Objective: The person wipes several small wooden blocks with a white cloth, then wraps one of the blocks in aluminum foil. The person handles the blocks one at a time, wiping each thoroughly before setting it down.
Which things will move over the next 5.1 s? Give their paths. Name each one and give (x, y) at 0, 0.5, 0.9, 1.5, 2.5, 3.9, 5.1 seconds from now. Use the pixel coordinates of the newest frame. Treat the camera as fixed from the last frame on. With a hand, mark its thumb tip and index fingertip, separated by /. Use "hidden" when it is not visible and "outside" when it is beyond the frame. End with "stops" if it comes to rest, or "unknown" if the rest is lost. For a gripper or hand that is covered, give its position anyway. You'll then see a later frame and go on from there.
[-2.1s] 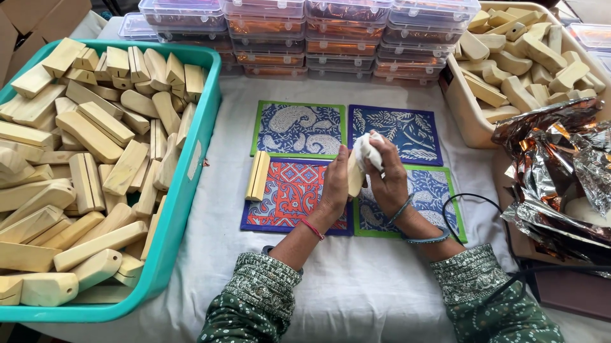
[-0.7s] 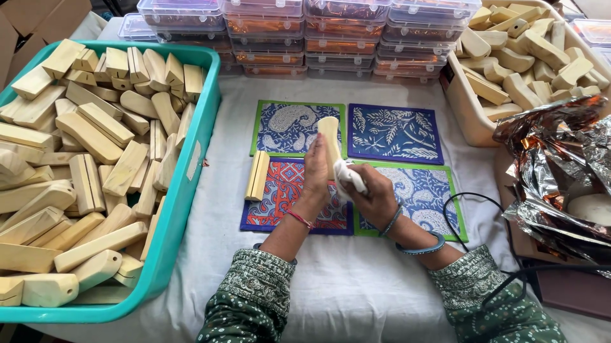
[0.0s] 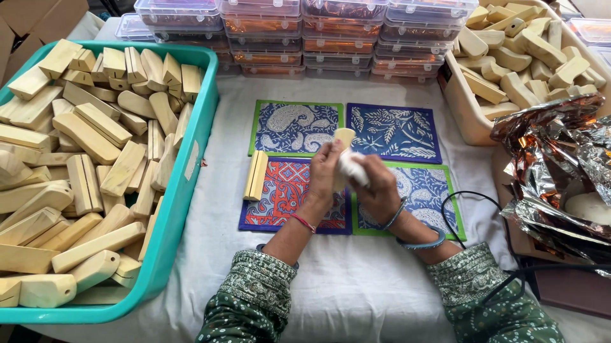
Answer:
smooth pale wooden block: (342, 152) (339, 146) (346, 152) (331, 145) (340, 142) (342, 157) (348, 164)
white cloth: (352, 169) (340, 180) (382, 145) (334, 187) (362, 172) (347, 165) (377, 149)
left hand: (337, 142)/(347, 148) (325, 140)/(342, 135) (346, 148)/(350, 138) (323, 142)/(329, 127) (340, 144)/(330, 121) (330, 142)/(345, 144) (344, 147)/(358, 156)
right hand: (354, 170)/(357, 156) (347, 190)/(334, 170) (377, 146)/(386, 131) (339, 196)/(325, 176) (348, 175)/(355, 160) (344, 175)/(350, 152) (373, 151)/(372, 136)

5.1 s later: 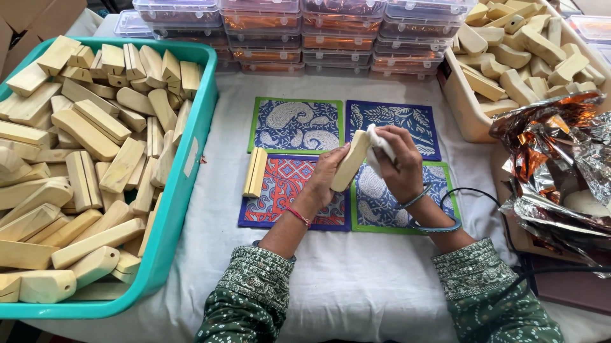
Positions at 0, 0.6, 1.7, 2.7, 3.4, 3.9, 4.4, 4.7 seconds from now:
white cloth: (380, 146) (398, 141) (378, 153) (361, 158) (362, 166) (347, 170) (370, 149) (358, 142)
left hand: (347, 144)/(360, 153) (353, 149)/(363, 155) (342, 139)/(363, 137) (324, 136)/(354, 143) (336, 144)/(352, 148) (333, 139)/(351, 145) (350, 144)/(363, 152) (335, 136)/(354, 146)
right hand: (375, 148)/(375, 132) (380, 145)/(379, 127) (380, 149)/(372, 134) (345, 187)/(333, 173) (355, 179)/(345, 173) (353, 190)/(336, 179) (374, 151)/(365, 139) (365, 158)/(354, 140)

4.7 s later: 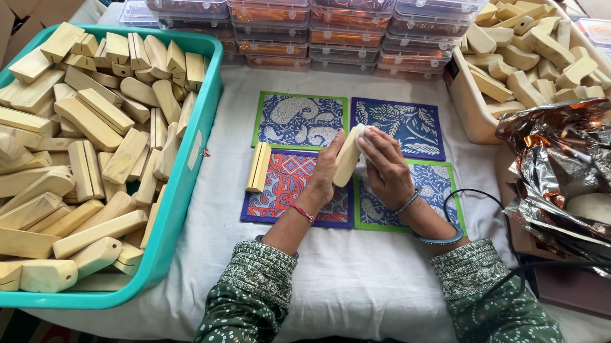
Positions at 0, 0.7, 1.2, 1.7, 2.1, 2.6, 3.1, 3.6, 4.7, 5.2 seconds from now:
smooth pale wooden block: (348, 157) (345, 136) (339, 138) (355, 147) (358, 150) (356, 145) (366, 147) (364, 157) (366, 158) (365, 151)
white cloth: (364, 139) (361, 174) (366, 170) (362, 172) (383, 153) (367, 151) (389, 159) (377, 163) (379, 163) (390, 151)
left hand: (340, 133)/(359, 143) (335, 135)/(341, 117) (337, 133)/(340, 131) (353, 141)/(355, 139) (356, 142)/(357, 143) (350, 139)/(355, 131) (368, 162)/(359, 137) (366, 166)/(366, 150) (368, 168)/(367, 151) (363, 159)/(368, 143)
right hand: (370, 156)/(360, 137) (351, 168)/(359, 144) (370, 159)/(373, 141) (353, 176)/(354, 155) (379, 143)/(385, 136) (363, 159)/(359, 138) (391, 136)/(389, 127) (378, 147)/(369, 137) (377, 144)/(375, 138) (392, 137)/(401, 132)

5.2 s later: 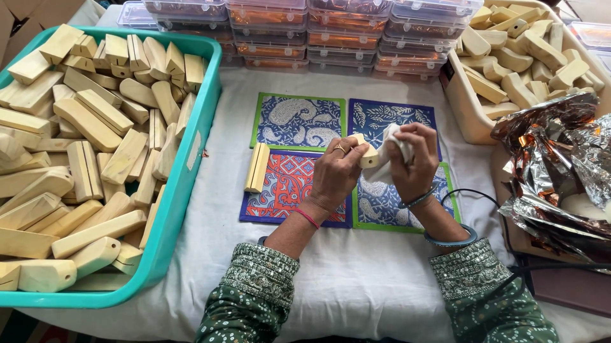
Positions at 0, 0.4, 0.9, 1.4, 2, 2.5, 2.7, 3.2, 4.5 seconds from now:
smooth pale wooden block: (365, 152) (356, 145) (351, 141) (358, 151) (383, 161) (375, 150) (347, 133) (280, 164) (271, 166)
white cloth: (390, 152) (367, 159) (371, 158) (383, 150) (397, 140) (393, 140) (364, 156) (356, 161) (344, 168)
left hand: (363, 161)/(367, 145) (356, 157)/(357, 140) (358, 148)/(354, 143) (346, 149)/(347, 141) (385, 185)/(370, 141) (381, 172)/(349, 125) (352, 148)/(325, 116) (287, 167)/(275, 163) (281, 174)/(268, 145)
right hand: (391, 139)/(400, 134) (364, 171)/(357, 159) (367, 158)/(366, 137) (367, 159)/(379, 135) (412, 133)/(401, 132) (400, 137)/(392, 138) (364, 153)/(364, 154) (357, 157)/(360, 154) (347, 167)/(348, 160)

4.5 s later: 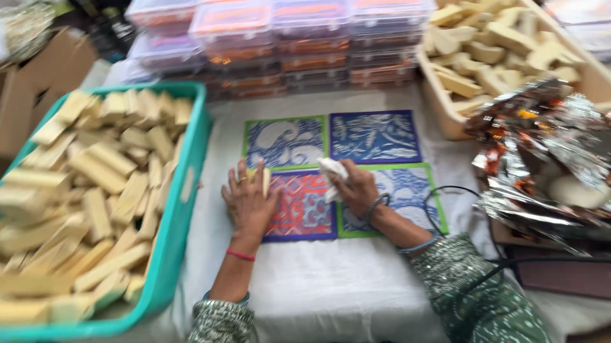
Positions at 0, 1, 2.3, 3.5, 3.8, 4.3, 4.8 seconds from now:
white cloth: (333, 174) (448, 174) stops
copper and silver foil sheet: hidden hidden (544, 159) (530, 142) (349, 189) (346, 181) (365, 162)
left hand: (274, 187)/(259, 162) (349, 189)/(345, 168) (350, 191)/(345, 170) (349, 191)/(344, 170) (321, 164)/(330, 165) (300, 154)/(319, 164) (332, 185)/(334, 169)
right hand: (333, 173)/(334, 166) (437, 177)/(447, 163) (540, 161)/(557, 144) (593, 110)/(590, 114) (378, 152)/(378, 147) (367, 145)/(373, 148) (403, 133)/(401, 135)

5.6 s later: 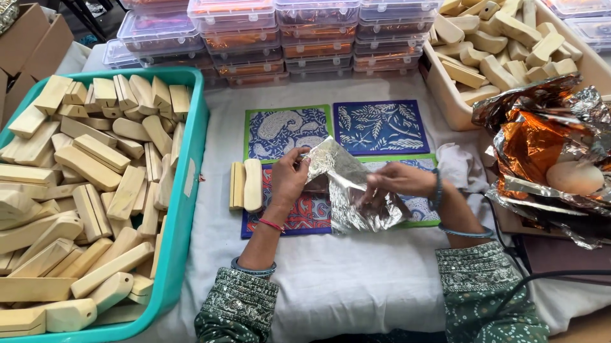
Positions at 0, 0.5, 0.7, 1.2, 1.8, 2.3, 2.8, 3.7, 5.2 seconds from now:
smooth pale wooden block: (253, 185) (253, 185) (253, 185) (253, 185) (253, 185) (253, 185) (262, 183) (338, 142) (337, 148)
copper and silver foil sheet: (355, 189) (355, 196) (356, 191) (352, 190) (346, 185) (331, 177) (336, 179) stops
left hand: (309, 160)/(308, 148) (315, 162)/(321, 150) (311, 155)/(308, 139) (346, 180)/(331, 152) (356, 189)/(346, 159) (359, 189)/(348, 159) (357, 185)/(350, 153) (363, 189)/(345, 172) (352, 178)/(341, 160)
right hand: (372, 187)/(366, 197) (348, 198)/(345, 178) (360, 175)/(366, 164) (358, 170)/(361, 154) (360, 165)/(360, 151) (317, 173)/(306, 163) (275, 182)/(254, 176) (342, 152)/(339, 133) (359, 136)/(361, 121)

